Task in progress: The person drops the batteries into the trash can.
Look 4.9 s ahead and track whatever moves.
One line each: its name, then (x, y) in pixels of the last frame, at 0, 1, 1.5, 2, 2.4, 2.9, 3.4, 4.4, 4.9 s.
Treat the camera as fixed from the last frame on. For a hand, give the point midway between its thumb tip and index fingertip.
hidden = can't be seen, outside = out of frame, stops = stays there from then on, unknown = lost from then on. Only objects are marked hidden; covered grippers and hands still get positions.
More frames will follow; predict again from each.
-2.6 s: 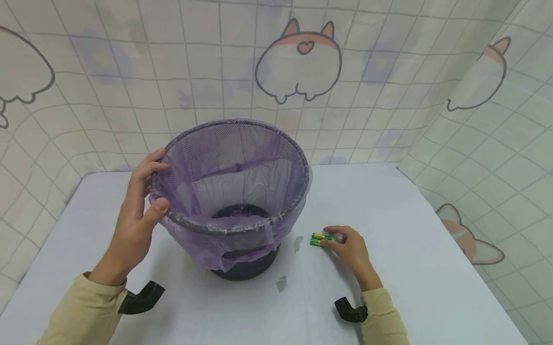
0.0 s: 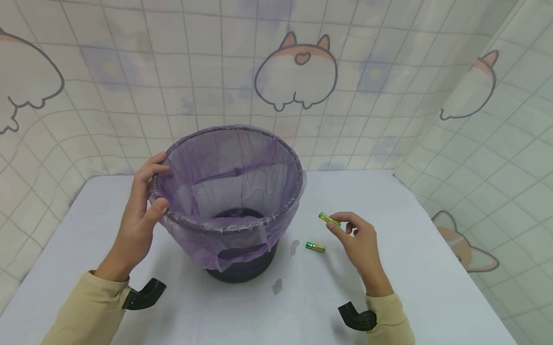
green and gold battery: (329, 220) (334, 192) (323, 176) (312, 170) (302, 168) (297, 172) (285, 191) hidden hidden
right hand: (326, 219) (330, 193) (320, 178) (310, 172) (301, 171) (297, 171) (299, 171) (310, 179) (312, 185)

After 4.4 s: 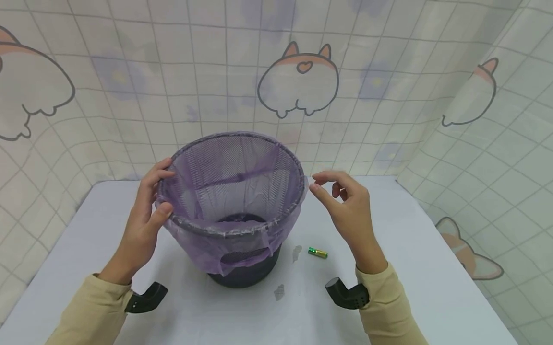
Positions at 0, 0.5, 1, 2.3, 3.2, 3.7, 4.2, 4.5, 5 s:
right hand: (311, 184) (313, 190) (315, 195) (319, 209) (322, 218) (321, 224) (319, 232) (317, 237) (317, 242)

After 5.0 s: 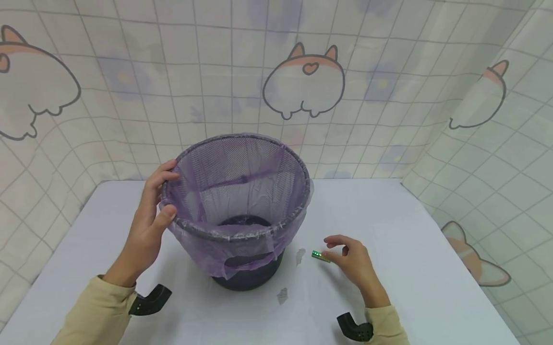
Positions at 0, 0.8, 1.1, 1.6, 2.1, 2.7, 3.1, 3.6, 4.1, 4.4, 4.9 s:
green and gold battery: (321, 257) (322, 256) (321, 256) (322, 255) (326, 244) (330, 231) (334, 221) (334, 209) (335, 194) (327, 186) (319, 187)
right hand: (321, 245) (320, 251) (319, 253) (319, 252) (323, 243) (327, 230) (331, 221) (331, 210) (331, 196) (325, 189) (316, 189)

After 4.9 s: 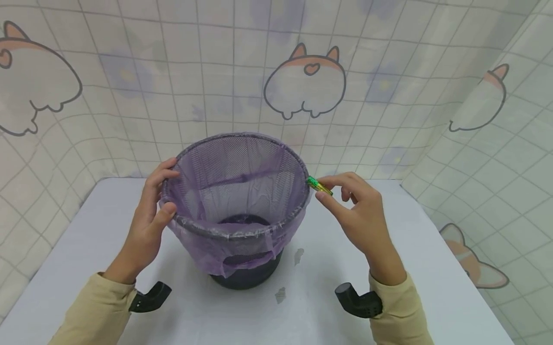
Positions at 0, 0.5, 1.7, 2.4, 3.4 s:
green and gold battery: (319, 187) (314, 186) (304, 183) (299, 184) hidden
right hand: (316, 189) (311, 187) (307, 179) (302, 180) unknown

